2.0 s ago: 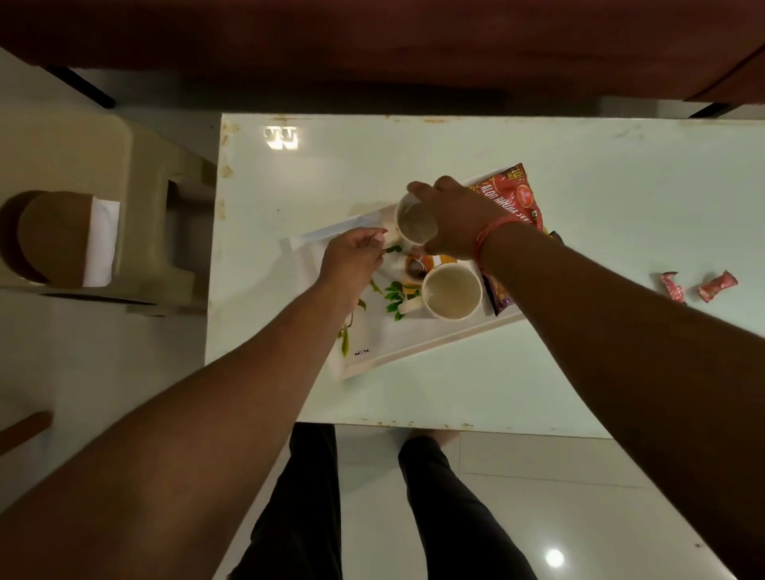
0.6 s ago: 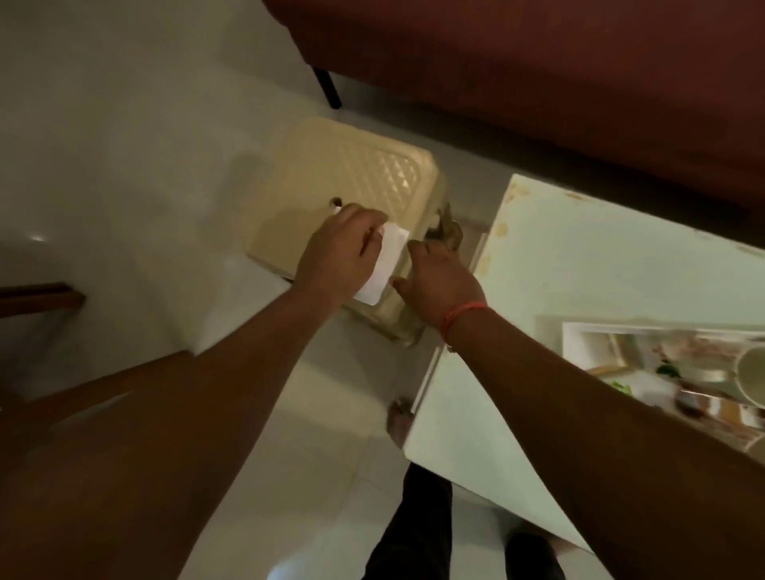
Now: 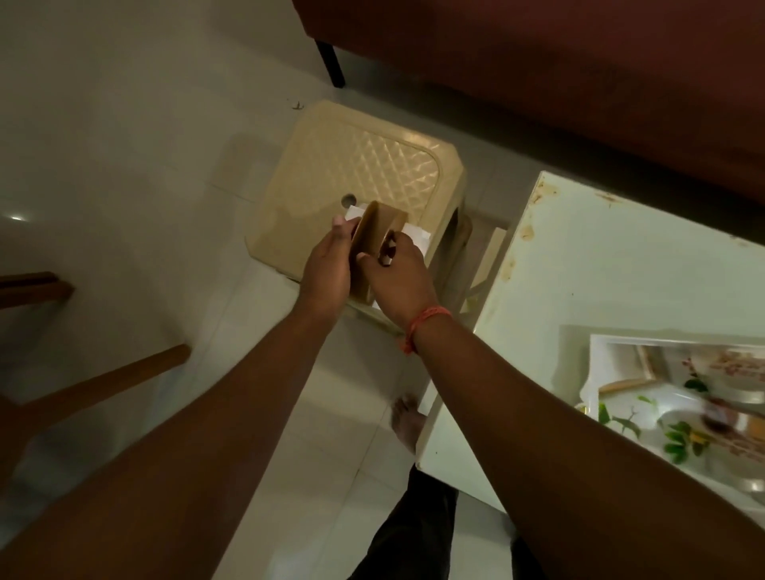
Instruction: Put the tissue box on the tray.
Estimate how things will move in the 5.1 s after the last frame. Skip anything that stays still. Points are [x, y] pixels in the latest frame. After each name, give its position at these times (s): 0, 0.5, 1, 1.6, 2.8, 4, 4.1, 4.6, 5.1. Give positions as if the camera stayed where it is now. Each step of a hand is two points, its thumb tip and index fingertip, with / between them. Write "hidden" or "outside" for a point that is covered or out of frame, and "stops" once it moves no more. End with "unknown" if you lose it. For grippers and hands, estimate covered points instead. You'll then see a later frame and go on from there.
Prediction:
wooden tissue holder: [377, 239] [652, 400] [724, 449] [696, 446] [649, 434] [722, 451] [717, 448] [691, 444] [661, 447]
stack of white tissues: [408, 239] [408, 239] [408, 239] [408, 239] [419, 333] [755, 479] [757, 482] [724, 464] [687, 462]
left hand: [338, 215]/[371, 217] [615, 375]/[633, 368] [689, 417]/[716, 422] [663, 417]/[684, 412] [406, 330]/[403, 331] [724, 466]/[692, 452] [724, 468]/[695, 453] [677, 404]/[673, 386] [682, 381]/[661, 362]
right hand: [360, 253]/[376, 238] [604, 423]/[596, 386] [672, 464]/[665, 428] [658, 466]/[671, 420] [440, 343]/[435, 333] [694, 547]/[692, 483] [682, 543]/[695, 487] [670, 489]/[675, 477] [661, 488]/[669, 484]

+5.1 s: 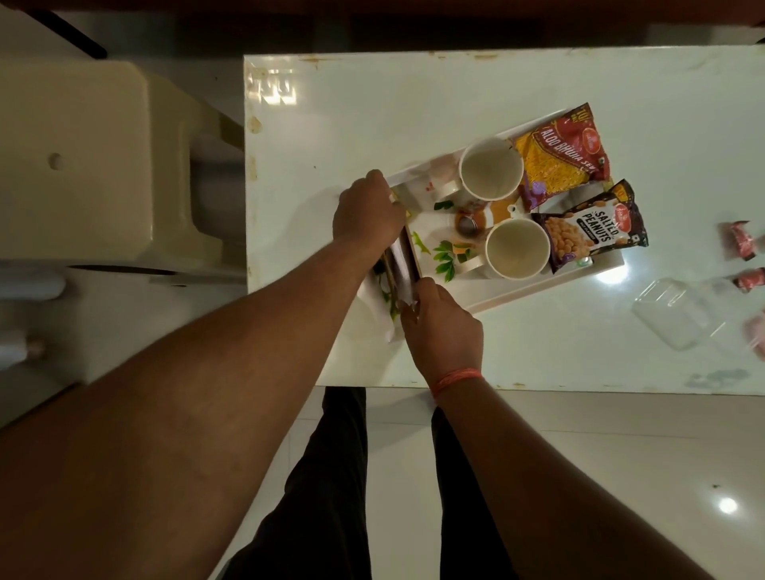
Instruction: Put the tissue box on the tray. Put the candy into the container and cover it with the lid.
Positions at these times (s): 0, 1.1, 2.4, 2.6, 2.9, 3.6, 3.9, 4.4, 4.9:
wooden tissue holder: [403, 267] [444, 222] stops
stack of white tissues: [398, 265] [430, 191] stops
white serving tray: [478, 224] [478, 224] [507, 214] [513, 213] [519, 211] stops
red wrapped candy: [742, 240] [742, 240] [742, 240] [742, 240] [742, 240] [742, 240] [742, 240] [742, 240] [737, 260]
left hand: [398, 201]/[383, 192] [314, 239]/[326, 247] [369, 148]/[378, 184] [374, 148]/[382, 182] [382, 146]/[384, 179] [456, 155]/[433, 99] [607, 172]/[604, 90] [759, 230]/outside [740, 236]/[750, 234]
right hand: [405, 300]/[417, 294] [589, 156]/[599, 151] [664, 155]/[623, 203] [668, 154]/[628, 205] [675, 153]/[634, 203] [649, 169]/[685, 157] [653, 196]/[700, 152] outside [759, 289]/[751, 271]

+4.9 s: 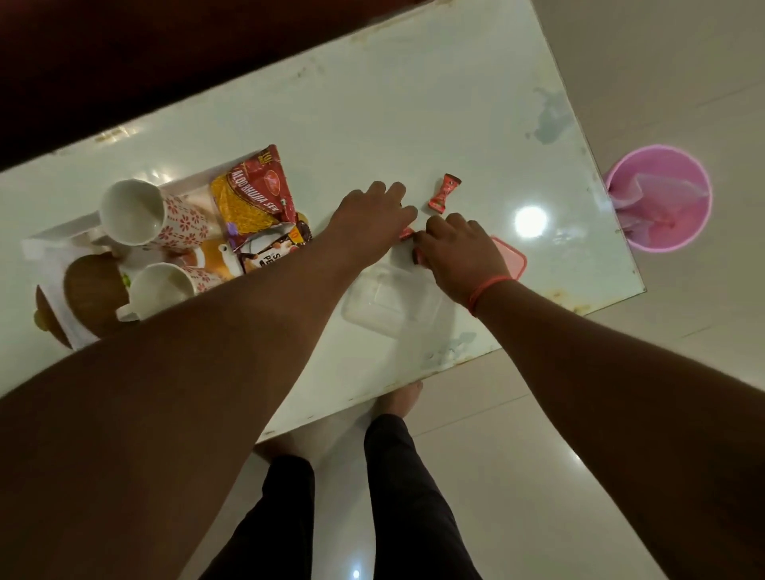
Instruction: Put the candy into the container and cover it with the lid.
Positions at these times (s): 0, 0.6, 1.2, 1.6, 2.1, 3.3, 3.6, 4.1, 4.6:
red wrapped candy: [406, 233] [391, 279] [396, 285] [396, 285] [396, 285] hidden hidden hidden hidden
red wrapped candy: [418, 254] [396, 311] [396, 311] [396, 311] [396, 311] hidden hidden hidden hidden
red wrapped candy: [445, 193] [445, 193] [437, 217] [389, 294] [389, 294] hidden hidden hidden hidden
clear plastic container: [386, 301] [386, 301] [400, 301] [395, 300] [400, 300] [391, 299] [393, 298] [393, 302] [374, 212]
pink container lid: [508, 258] [508, 258] [508, 258] [508, 258] [461, 256] [393, 291] [396, 291] [395, 296] [378, 205]
left hand: [379, 216]/[397, 208] [379, 283]/[371, 267] [381, 271]/[371, 246] [365, 264]/[362, 250] [371, 274]/[371, 260] [368, 273]/[367, 252] [370, 274]/[368, 257] [367, 279]/[372, 262] [355, 170]/[367, 166]
right hand: [432, 253]/[423, 238] [407, 296]/[416, 274] [450, 213]/[442, 204] [410, 281]/[417, 250] [448, 278]/[480, 226] [387, 330]/[420, 271] [390, 329]/[416, 270] [388, 331]/[421, 273] [348, 236]/[405, 196]

